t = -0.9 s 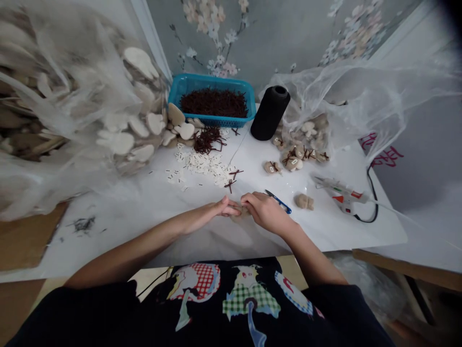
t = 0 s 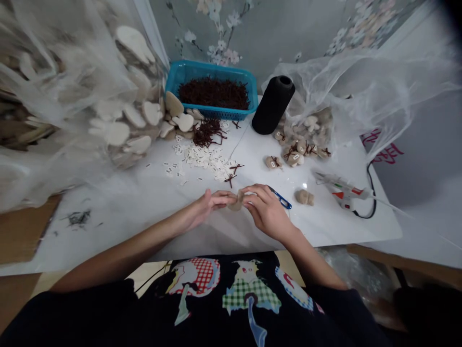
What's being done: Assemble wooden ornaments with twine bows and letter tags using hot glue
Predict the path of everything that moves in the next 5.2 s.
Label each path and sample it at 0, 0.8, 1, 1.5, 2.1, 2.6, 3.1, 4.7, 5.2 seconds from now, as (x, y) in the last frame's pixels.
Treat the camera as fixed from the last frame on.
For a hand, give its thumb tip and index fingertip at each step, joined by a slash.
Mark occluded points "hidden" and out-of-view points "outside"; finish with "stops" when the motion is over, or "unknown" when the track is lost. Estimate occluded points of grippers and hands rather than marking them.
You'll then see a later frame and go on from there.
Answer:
tan bunny-shaped ornament: (237, 200) (235, 203) (234, 198) (234, 211) (241, 209) (247, 212) (246, 206) (156, 191) (156, 191)
tan bunny-shaped ornament: (305, 198) (305, 198) (305, 198) (305, 198) (305, 198) (305, 198) (300, 201) (186, 201) (186, 201)
left hand: (206, 185)/(240, 202) (176, 201)/(233, 207) (184, 185)/(234, 199) (219, 204)/(238, 213) (223, 224)/(241, 214) (237, 238)/(248, 214) (214, 199)/(239, 210) unknown
right hand: (247, 204)/(242, 205) (245, 206)/(243, 212) (246, 204)/(242, 208) (243, 207)/(240, 209) (244, 210)/(243, 205) (250, 209)/(248, 203) (299, 203)/(300, 198) unknown

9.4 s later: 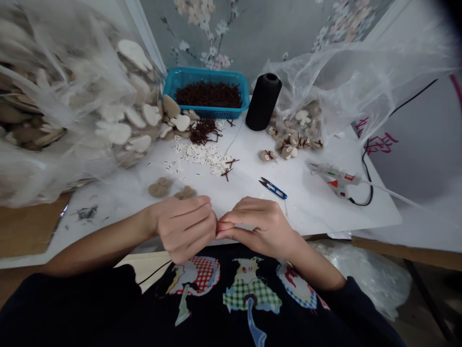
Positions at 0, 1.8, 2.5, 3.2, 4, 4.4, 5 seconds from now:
tan bunny-shaped cutout: (171, 107) (171, 107) (157, 119) (236, 202) (235, 207) (234, 203) (232, 200)
left hand: (222, 222)/(207, 223) (184, 189)/(182, 181) (159, 181)/(161, 177) (228, 210)/(234, 195) (239, 226)/(241, 199) (233, 229)/(234, 197) (221, 210)/(216, 178)
right hand: (218, 239)/(218, 235) (235, 185)/(233, 185) (168, 128)/(169, 127) (239, 209)/(248, 212) (243, 212)/(235, 207) (240, 211)/(236, 211) (240, 206)/(236, 208)

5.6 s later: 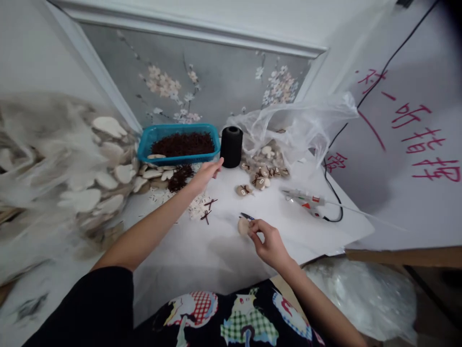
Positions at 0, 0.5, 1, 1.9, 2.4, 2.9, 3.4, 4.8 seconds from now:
tan bunny-shaped cutout: (244, 227) (240, 220) (216, 244) (198, 336) (204, 315) (194, 292) (211, 287) (224, 263)
thin black thread: (219, 166) (213, 203) (204, 254) (215, 254) (217, 246) (211, 250) (221, 236) (226, 232)
left hand: (223, 158)/(219, 170) (263, 172)/(252, 169) (209, 287)/(204, 295) (215, 266)/(210, 272) (216, 276)/(205, 279) (212, 304)/(195, 326) (217, 251)/(203, 267) (222, 246)/(211, 251)
right hand: (252, 234)/(252, 237) (245, 228)/(246, 232) (233, 240)/(232, 246) (222, 307)/(216, 321) (224, 298)/(222, 307) (215, 292)/(209, 301) (225, 288)/(225, 292) (229, 265)/(219, 265)

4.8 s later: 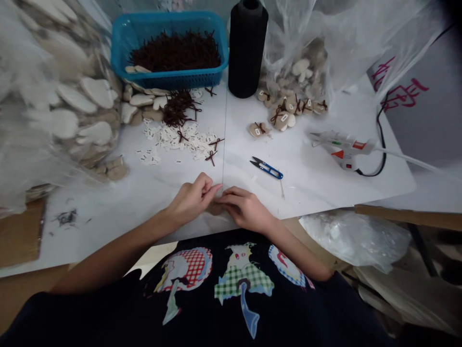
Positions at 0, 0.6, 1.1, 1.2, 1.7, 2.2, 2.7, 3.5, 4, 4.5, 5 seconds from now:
tan bunny-shaped cutout: (216, 205) (223, 204) (232, 193) (233, 192) (229, 197) (226, 193) (224, 191) (223, 187) (222, 189) (224, 189) (214, 194)
thin black thread: (223, 173) (224, 155) (216, 164) (215, 167) (217, 165) (217, 149) (220, 147) (214, 149) (214, 159) (217, 158) (210, 164)
left hand: (218, 187)/(205, 191) (232, 186)/(234, 168) (227, 186)/(229, 176) (226, 187)/(229, 176) (225, 187)/(229, 175) (224, 180)/(220, 167) (222, 171)/(224, 165) (227, 189)/(220, 162) (231, 206)/(223, 168) (233, 204)/(226, 166) (222, 217)/(209, 175)
right hand: (225, 205)/(215, 204) (231, 202)/(224, 205) (242, 191)/(240, 193) (242, 189)/(241, 192) (236, 197)/(235, 199) (236, 188)/(235, 192) (236, 186)/(235, 190) (239, 202)/(227, 187) (236, 198)/(226, 182) (236, 195)/(227, 180) (235, 208)/(231, 210)

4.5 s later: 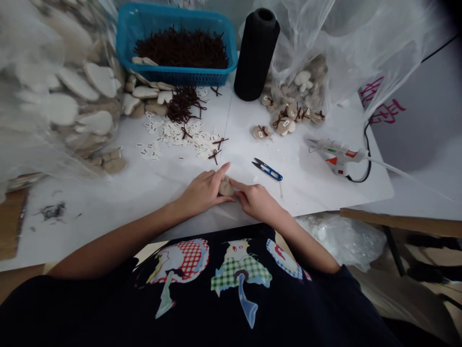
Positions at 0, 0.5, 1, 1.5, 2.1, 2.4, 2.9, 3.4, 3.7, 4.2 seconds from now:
tan bunny-shaped cutout: (227, 187) (221, 191) (224, 199) (224, 202) (219, 191) (224, 198) (222, 191) (227, 188) (231, 184) (234, 179)
thin black thread: (222, 156) (219, 161) (222, 164) (221, 167) (212, 164) (217, 165) (214, 161) (219, 162) (224, 145) (227, 138)
left hand: (236, 203)/(230, 165) (226, 214)/(219, 171) (230, 220)/(226, 163) (229, 221)/(213, 163) (219, 210)/(186, 144) (224, 215)/(197, 155) (226, 208)/(196, 150) (231, 196)/(232, 172) (235, 216)/(228, 153) (199, 190)/(221, 132)
right hand: (238, 194)/(230, 179) (240, 205)/(236, 207) (243, 197)/(232, 200) (236, 186)/(231, 190) (230, 193)/(229, 199) (228, 182)/(228, 187) (228, 200)/(229, 207) (228, 188)/(229, 192) (231, 184)/(232, 190) (236, 183)/(231, 186)

